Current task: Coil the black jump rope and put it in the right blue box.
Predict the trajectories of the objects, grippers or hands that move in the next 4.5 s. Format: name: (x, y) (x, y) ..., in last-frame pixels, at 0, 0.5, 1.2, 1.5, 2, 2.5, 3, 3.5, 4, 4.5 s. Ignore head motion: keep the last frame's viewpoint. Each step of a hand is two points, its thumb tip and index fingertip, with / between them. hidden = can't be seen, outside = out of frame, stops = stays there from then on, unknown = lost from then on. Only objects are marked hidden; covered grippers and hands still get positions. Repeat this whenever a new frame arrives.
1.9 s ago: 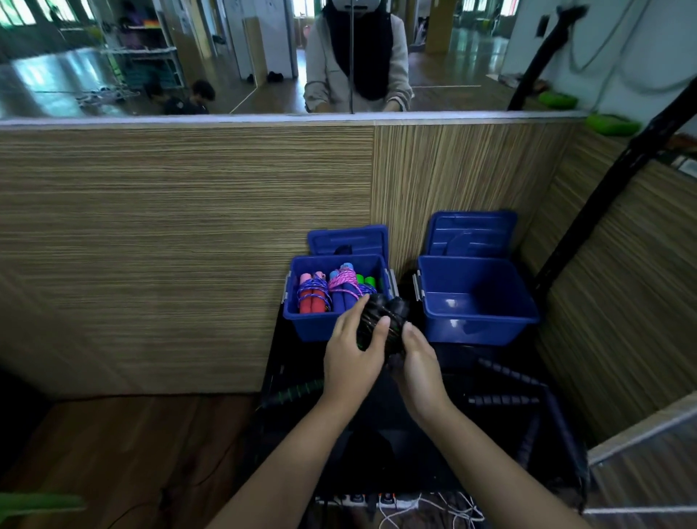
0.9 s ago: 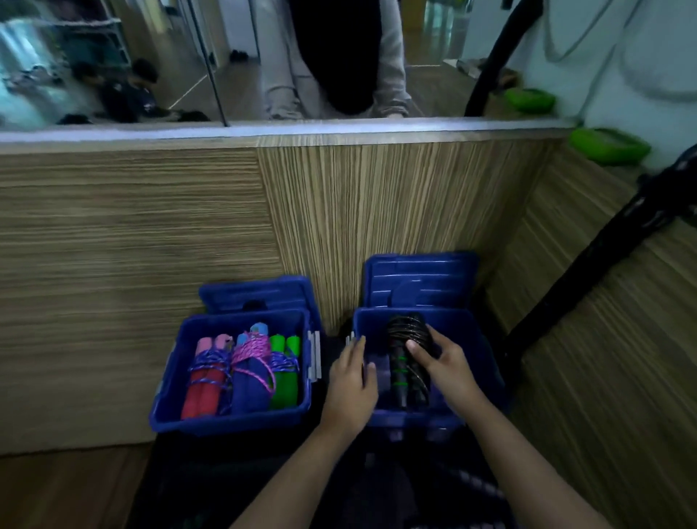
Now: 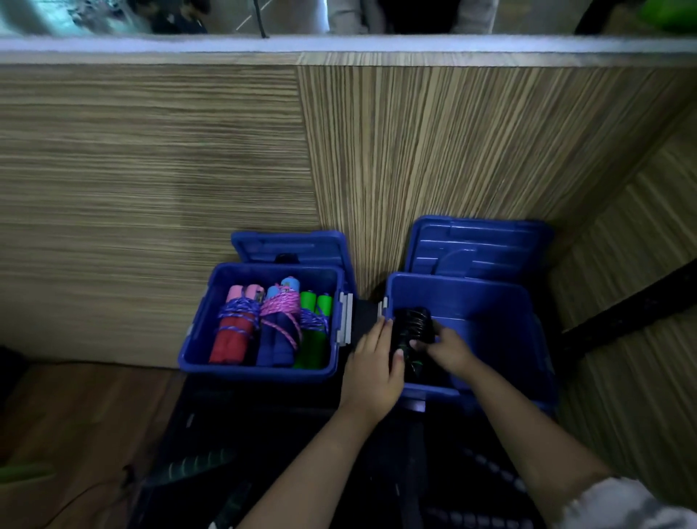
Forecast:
black jump rope with green-striped handles: (198, 471) (198, 471) (231, 480) (285, 480) (297, 495) (304, 511) (303, 521) (273, 486) (159, 350) (148, 349)
left hand: (401, 350)/(389, 317) (258, 468)/(273, 430) (194, 506)/(204, 467) outside/(271, 495) (290, 526)/(290, 458) outside/(293, 470) outside/(300, 478) (255, 528)/(260, 452) (145, 386)/(107, 315) (142, 370)/(109, 312)
right hand: (410, 348)/(415, 329) (327, 391)/(355, 361) outside/(247, 502) (283, 516)/(296, 502) outside/(317, 487) outside/(325, 490) outside/(325, 496) (304, 500)/(294, 494) (206, 444)/(203, 423) (175, 508)/outside

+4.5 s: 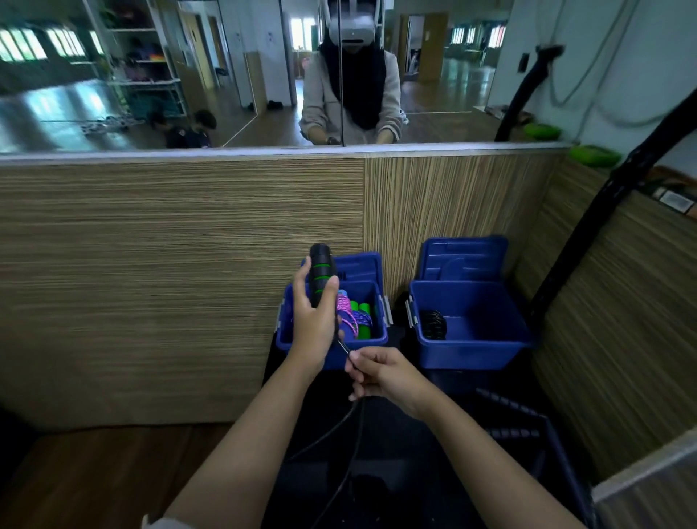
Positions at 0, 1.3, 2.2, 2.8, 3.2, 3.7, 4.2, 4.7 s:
black jump rope with green-striped handles: (322, 281) (232, 354) (427, 400) (315, 333) (378, 372) (284, 321) (341, 334) (331, 390)
left hand: (335, 279)/(316, 256) (258, 364)/(249, 322) (420, 424)/(432, 329) (319, 343)/(312, 300) (368, 381)/(364, 309) (283, 321)/(273, 297) (327, 340)/(331, 285) (316, 392)/(321, 341)
right hand: (348, 354)/(344, 373) (300, 444)/(295, 454) (419, 334)/(405, 331) (358, 373)/(352, 381) (377, 321)/(366, 319) (338, 377)/(333, 385) (345, 338)/(346, 349) (346, 361)/(341, 362)

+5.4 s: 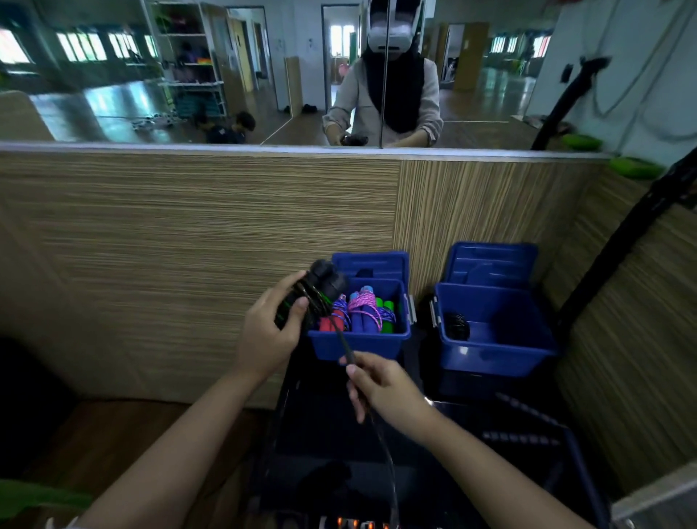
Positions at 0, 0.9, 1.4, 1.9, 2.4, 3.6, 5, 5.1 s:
black jump rope with green-striped handles: (310, 297) (360, 341) (308, 307) (373, 380) (375, 385) (378, 381) (402, 337) (417, 330)
left hand: (300, 298)/(302, 271) (362, 359)/(356, 304) (315, 310)/(296, 285) (376, 404)/(373, 343) (382, 413)/(392, 359) (383, 399)/(387, 351) (398, 338)/(392, 321) (418, 336)/(407, 316)
right hand: (352, 369)/(340, 371) (386, 347)/(381, 361) (356, 386)/(355, 398) (384, 353)/(385, 348) (392, 355)/(391, 356) (406, 346)/(400, 356) (426, 328)/(408, 332) (429, 331)/(418, 328)

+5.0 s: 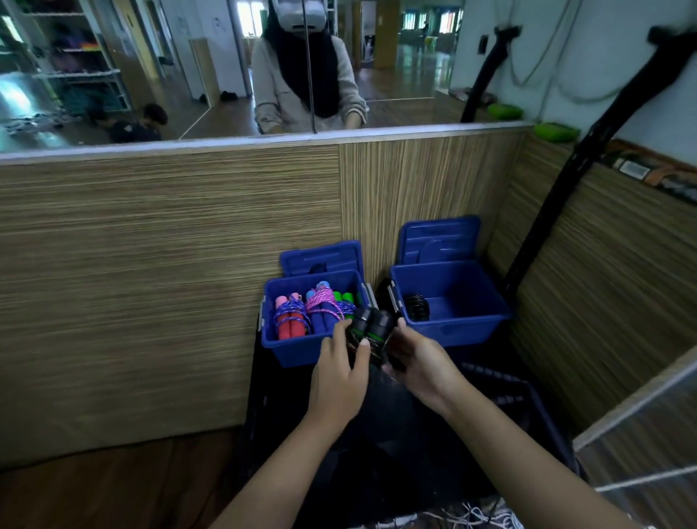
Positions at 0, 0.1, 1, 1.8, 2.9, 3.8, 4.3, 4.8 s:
black jump rope with green-striped handles: (369, 334) (383, 323) (452, 301) (442, 308) stops
black jump rope with plain dark handles: outside outside outside outside (571, 382) (396, 412) (404, 414) (415, 414)
left hand: (366, 338)/(357, 320) (386, 331)/(370, 310) (421, 298)/(411, 280) (432, 309)/(425, 306) (533, 454)/(508, 436) (387, 448)/(381, 452) (395, 445)/(385, 417) (400, 458)/(382, 425)
right hand: (393, 321)/(375, 328) (396, 323)/(384, 321) (454, 300)/(454, 279) (453, 310)/(452, 302) (550, 450)/(558, 441) (404, 442)/(399, 432) (412, 479)/(401, 422) (435, 462)/(420, 438)

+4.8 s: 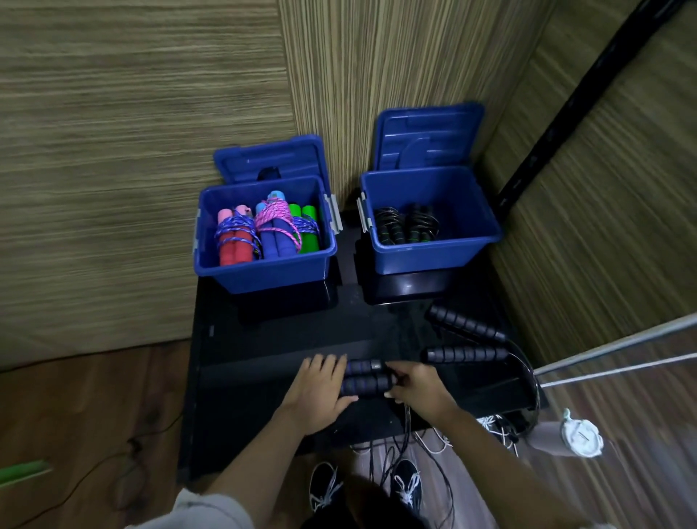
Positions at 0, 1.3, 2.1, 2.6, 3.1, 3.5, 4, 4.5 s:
black jump rope with plain dark handles: (363, 377) (263, 134) (336, 220) (355, 177) (259, 226) (338, 242) (182, 168) (319, 298)
left hand: (357, 392)/(341, 355) (273, 108)/(246, 79) (328, 232)/(355, 205) (348, 202)/(338, 101) (249, 224)/(248, 182) (329, 261)/(329, 164) (182, 170)/(169, 161) (320, 309)/(292, 205)
right hand: (394, 394)/(380, 370) (348, 240)/(340, 251) (405, 195)/(391, 194) (334, 191)/(329, 210) (317, 237)/(315, 249) (314, 202)/(292, 195) (257, 319)/(256, 333) (302, 224)/(284, 219)

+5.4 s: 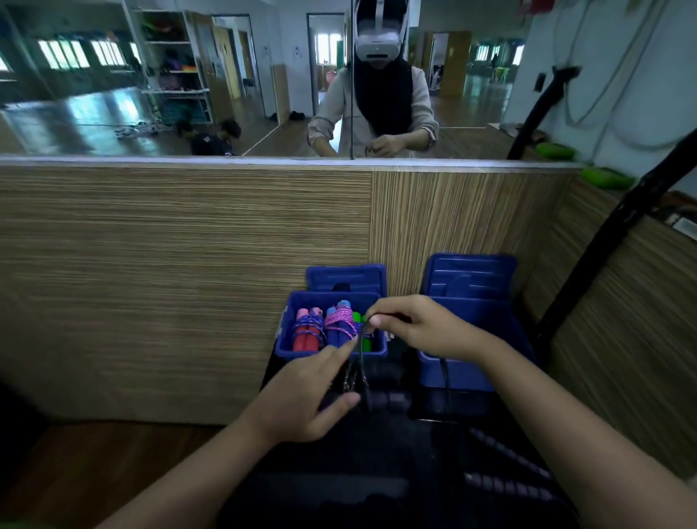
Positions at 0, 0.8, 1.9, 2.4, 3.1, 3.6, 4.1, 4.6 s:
black jump rope with plain dark handles: (370, 384) (313, 343) (332, 348) (369, 364) (385, 322) (383, 335) stops
left hand: (359, 389)/(357, 339) (309, 345)/(305, 317) (330, 359)/(333, 324) (379, 413)/(361, 326) (387, 330)/(373, 292) (395, 324)/(389, 299) (391, 332)/(383, 300) (387, 333)/(380, 329)
right hand: (370, 318)/(366, 329) (340, 367)/(338, 363) (361, 341)/(351, 339) (365, 329)/(375, 321) (420, 290)/(384, 297) (402, 314)/(386, 296) (401, 333)/(386, 304) (404, 324)/(393, 297)

